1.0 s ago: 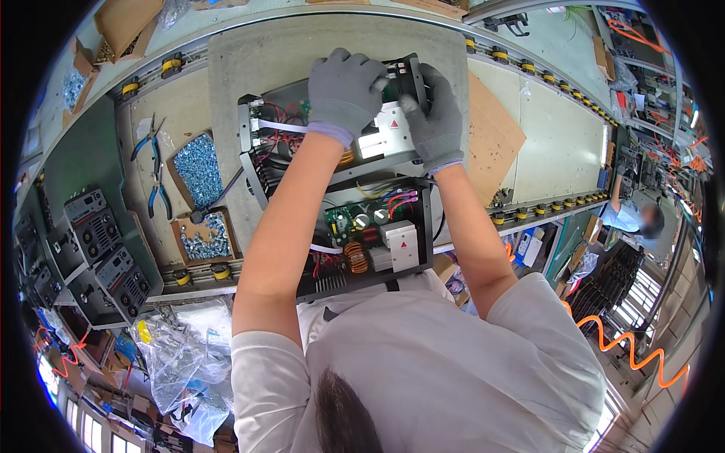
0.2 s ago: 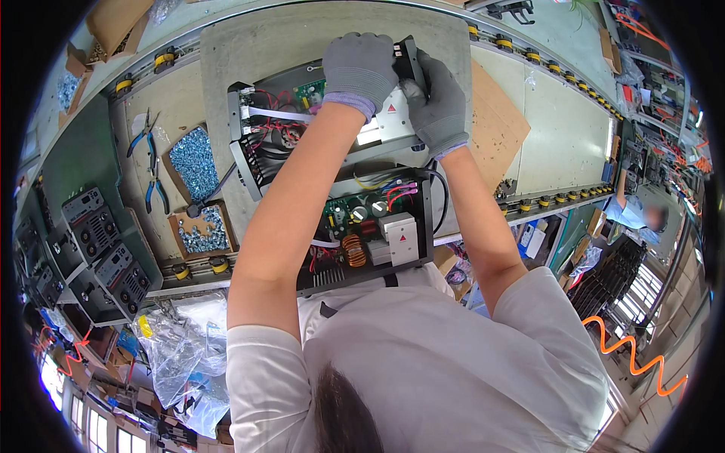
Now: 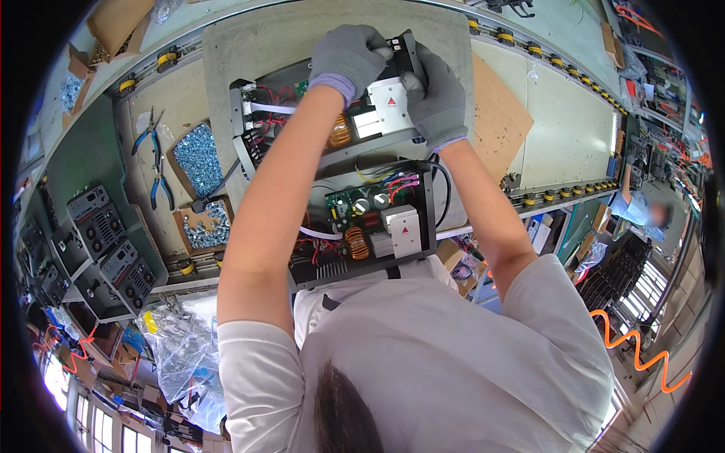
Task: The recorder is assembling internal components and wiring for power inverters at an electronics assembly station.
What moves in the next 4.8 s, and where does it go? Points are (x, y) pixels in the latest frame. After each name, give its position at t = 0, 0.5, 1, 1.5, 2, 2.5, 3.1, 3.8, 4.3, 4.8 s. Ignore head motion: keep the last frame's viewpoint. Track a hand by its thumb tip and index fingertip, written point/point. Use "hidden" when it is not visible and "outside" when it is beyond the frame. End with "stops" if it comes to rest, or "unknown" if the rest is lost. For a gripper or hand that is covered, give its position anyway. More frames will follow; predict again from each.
pink inverter wire: hidden (336, 73) (346, 66) (384, 45) (387, 47) (390, 50) stops
left hand: (381, 53)/(375, 44) (299, 66)/(306, 56) (321, 74)/(329, 56) (375, 53)/(374, 44) (369, 55)/(368, 46) (369, 50)/(367, 44) (396, 78)/(396, 64) (370, 61)/(366, 53) (367, 58)/(359, 52) (391, 237)/(403, 208)
right hand: (406, 77)/(419, 52) (343, 102)/(340, 91) (403, 69)/(404, 63) (411, 76)/(412, 66) (409, 77)/(411, 67) (409, 80)/(407, 71) (409, 75)/(415, 65) (395, 81)/(407, 64) (386, 87)/(399, 66) (446, 252)/(456, 244)

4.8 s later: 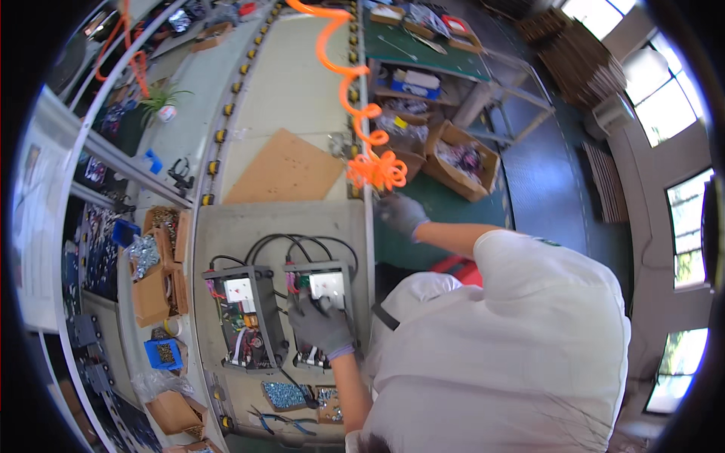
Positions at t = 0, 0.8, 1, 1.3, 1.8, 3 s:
red plastic stool: (458, 272) (483, 267) (476, 265) (468, 269) (449, 263) (414, 310)
left hand: (322, 299)/(300, 290) (355, 320)/(319, 313) (349, 331)/(320, 327) (339, 343)/(317, 334) (349, 336)/(323, 327) (348, 308)/(334, 303)
right hand: (389, 220)/(384, 208) (467, 299)/(466, 296) (467, 297)/(463, 286) (462, 305)/(457, 293) (425, 304)/(424, 298) (412, 244)/(413, 241)

